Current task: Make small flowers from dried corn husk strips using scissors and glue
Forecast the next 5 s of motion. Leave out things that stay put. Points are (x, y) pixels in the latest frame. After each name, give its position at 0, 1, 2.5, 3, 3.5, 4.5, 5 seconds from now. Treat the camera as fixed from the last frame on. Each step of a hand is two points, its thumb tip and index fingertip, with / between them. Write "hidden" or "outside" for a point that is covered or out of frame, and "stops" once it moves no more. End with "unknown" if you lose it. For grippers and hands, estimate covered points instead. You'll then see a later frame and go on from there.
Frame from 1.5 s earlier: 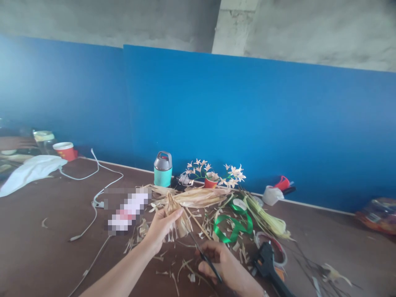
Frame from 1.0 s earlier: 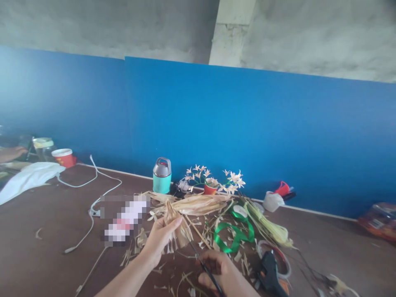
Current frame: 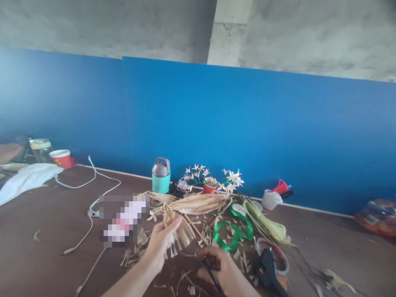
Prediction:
left hand: (182, 217)/(178, 230) (182, 220)/(173, 239) (184, 220)/(179, 226) (183, 222)/(180, 224) (185, 224)/(180, 224) (175, 213)/(173, 218) (180, 219)/(179, 222)
right hand: (196, 279)/(197, 263) (193, 274)/(198, 261) (206, 275)/(204, 268) (206, 277)/(204, 267) (205, 278)/(203, 269) (203, 278)/(202, 269) (198, 270)/(199, 265)

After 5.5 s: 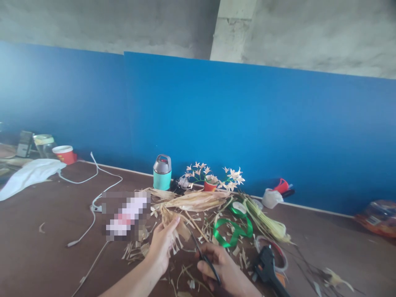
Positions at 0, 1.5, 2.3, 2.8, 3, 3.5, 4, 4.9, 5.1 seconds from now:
black-handled scissors: (202, 254) (204, 255) (204, 255) (206, 258) (206, 258) (204, 261) (204, 262) (207, 263) (207, 263)
left hand: (180, 215)/(177, 222) (183, 215)/(182, 217) (186, 215)/(184, 220) (188, 218)/(186, 221) (188, 219)/(185, 222) (185, 215)/(184, 220) (187, 217)/(186, 218) (187, 216)/(183, 223) (186, 215)/(182, 224)
right hand: (198, 265)/(198, 260) (199, 265)/(199, 262) (202, 272)/(200, 264) (201, 273)/(201, 266) (201, 273)/(202, 267) (200, 278)/(201, 269) stops

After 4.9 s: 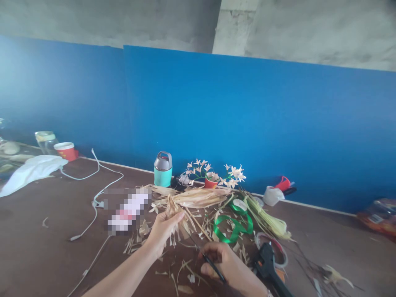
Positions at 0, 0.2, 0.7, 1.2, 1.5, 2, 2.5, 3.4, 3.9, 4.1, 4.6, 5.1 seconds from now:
black-handled scissors: (207, 258) (207, 258) (208, 259) (208, 257) (206, 257) (203, 257) (205, 250) (208, 255) (208, 255) (207, 253) (207, 255) (206, 250)
left hand: (187, 212)/(184, 219) (186, 212)/(183, 220) (185, 213)/(183, 220) (183, 212)/(181, 221) (181, 212)/(179, 221) (179, 214)/(174, 228) (180, 208)/(177, 214) (185, 212)/(181, 218) (187, 214)/(182, 222) (187, 213)/(181, 223) (187, 215)/(182, 223) (183, 211)/(180, 214)
right hand: (200, 272)/(200, 263) (199, 274)/(199, 262) (198, 274)/(199, 259) (198, 270)/(199, 256) (197, 270)/(198, 258) (193, 268)/(196, 257) (202, 265)/(202, 257) stops

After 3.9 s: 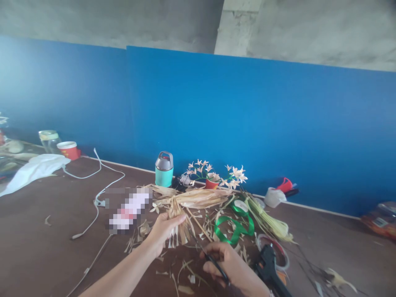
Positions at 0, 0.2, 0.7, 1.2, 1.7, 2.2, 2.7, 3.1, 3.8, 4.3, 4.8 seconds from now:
left hand: (188, 214)/(183, 222) (188, 214)/(182, 223) (188, 215)/(182, 223) (184, 211)/(181, 214) (183, 210)/(181, 216) (182, 212)/(179, 222) (182, 212)/(175, 226) (182, 213)/(176, 226) (182, 213)/(175, 227) (182, 213)/(174, 222) (183, 212)/(176, 220)

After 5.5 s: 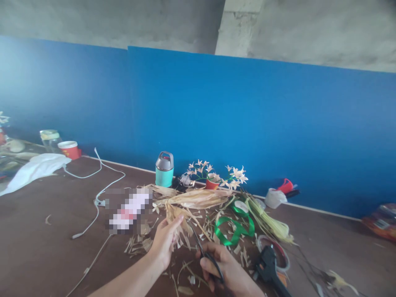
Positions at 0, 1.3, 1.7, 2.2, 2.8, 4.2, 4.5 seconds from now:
right hand: (200, 260)/(198, 257) (199, 260)/(198, 258) (199, 260)/(198, 257) (200, 260)/(199, 259) (199, 261)/(200, 258) (200, 268)/(201, 263) (201, 269)/(202, 264)

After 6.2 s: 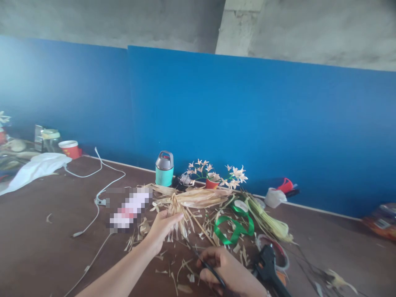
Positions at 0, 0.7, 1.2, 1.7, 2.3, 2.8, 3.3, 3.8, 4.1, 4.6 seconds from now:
right hand: (200, 276)/(199, 270) (200, 276)/(199, 269) (201, 273)/(199, 266) (198, 269)/(199, 263) (198, 269)/(200, 261) (197, 268)/(199, 261) (195, 266)/(197, 259) (195, 265)/(197, 259) (194, 264)/(197, 258) (197, 267)/(199, 258)

